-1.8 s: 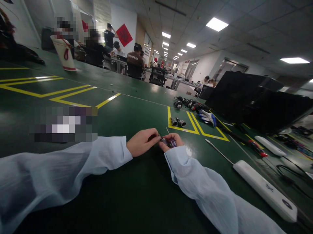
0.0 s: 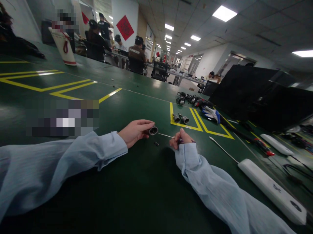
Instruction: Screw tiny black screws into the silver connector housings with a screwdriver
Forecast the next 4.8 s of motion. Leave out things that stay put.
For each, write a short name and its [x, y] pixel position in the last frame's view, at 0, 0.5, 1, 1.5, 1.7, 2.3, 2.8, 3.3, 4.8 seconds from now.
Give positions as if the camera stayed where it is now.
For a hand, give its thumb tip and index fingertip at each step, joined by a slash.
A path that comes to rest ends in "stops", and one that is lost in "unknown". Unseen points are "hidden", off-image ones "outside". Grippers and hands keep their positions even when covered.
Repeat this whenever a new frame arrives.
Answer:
purple-handled screwdriver: [174, 138] [170, 139] [171, 140] [175, 145] [174, 145] [171, 142] [169, 141] [169, 143] [171, 145]
left hand: [154, 126]/[155, 124] [153, 123]/[154, 123] [153, 124]/[154, 123] [153, 125]/[153, 123] [153, 126]/[153, 122] [151, 127]/[153, 121] [153, 130]/[153, 124] [156, 131]/[157, 125] [152, 134]/[154, 125]
right hand: [181, 128]/[176, 140] [172, 135]/[169, 143] [172, 135]/[169, 146] [175, 133]/[174, 149] [173, 132]/[173, 149] [171, 135]/[170, 148] [164, 140]/[163, 144] [162, 141]/[161, 145] [169, 138]/[170, 153]

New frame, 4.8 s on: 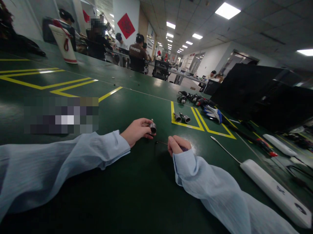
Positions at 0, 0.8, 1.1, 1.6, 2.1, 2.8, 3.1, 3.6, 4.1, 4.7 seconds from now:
silver connector housing: [153, 128] [155, 128] [157, 130] [158, 132] [157, 130] [156, 130] [156, 130] [155, 132] stops
left hand: [153, 133]/[154, 124] [157, 134]/[157, 124] [159, 137]/[160, 127] [159, 136]/[160, 128] [159, 133]/[158, 126] [156, 132]/[159, 125] [156, 133]/[158, 125] [158, 133]/[160, 126] stops
right hand: [169, 137]/[171, 152] [171, 134]/[172, 149] [170, 133]/[171, 148] [175, 133]/[175, 147] [174, 133]/[176, 147] [178, 136]/[177, 147] [169, 138]/[167, 148] [165, 140]/[163, 148] [164, 142]/[163, 149] [161, 145]/[161, 150]

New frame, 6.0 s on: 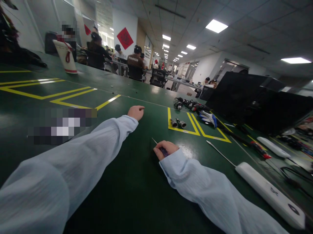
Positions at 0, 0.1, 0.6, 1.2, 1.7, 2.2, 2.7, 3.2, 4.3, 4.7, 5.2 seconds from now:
purple-handled screwdriver: [161, 149] [161, 148] [170, 139] [175, 135] [171, 140] stops
silver connector housing: hidden hidden [153, 125] [154, 133] [153, 135] [154, 138] [155, 139] [155, 138] [155, 139] [155, 138] [155, 136]
right hand: [155, 149]/[156, 150] [155, 148]/[155, 150] [165, 136]/[166, 140] [183, 126]/[177, 137] [175, 134]/[170, 142] [174, 134]/[170, 143] [171, 137]/[167, 146] [173, 136]/[169, 144] [174, 135]/[172, 144] stops

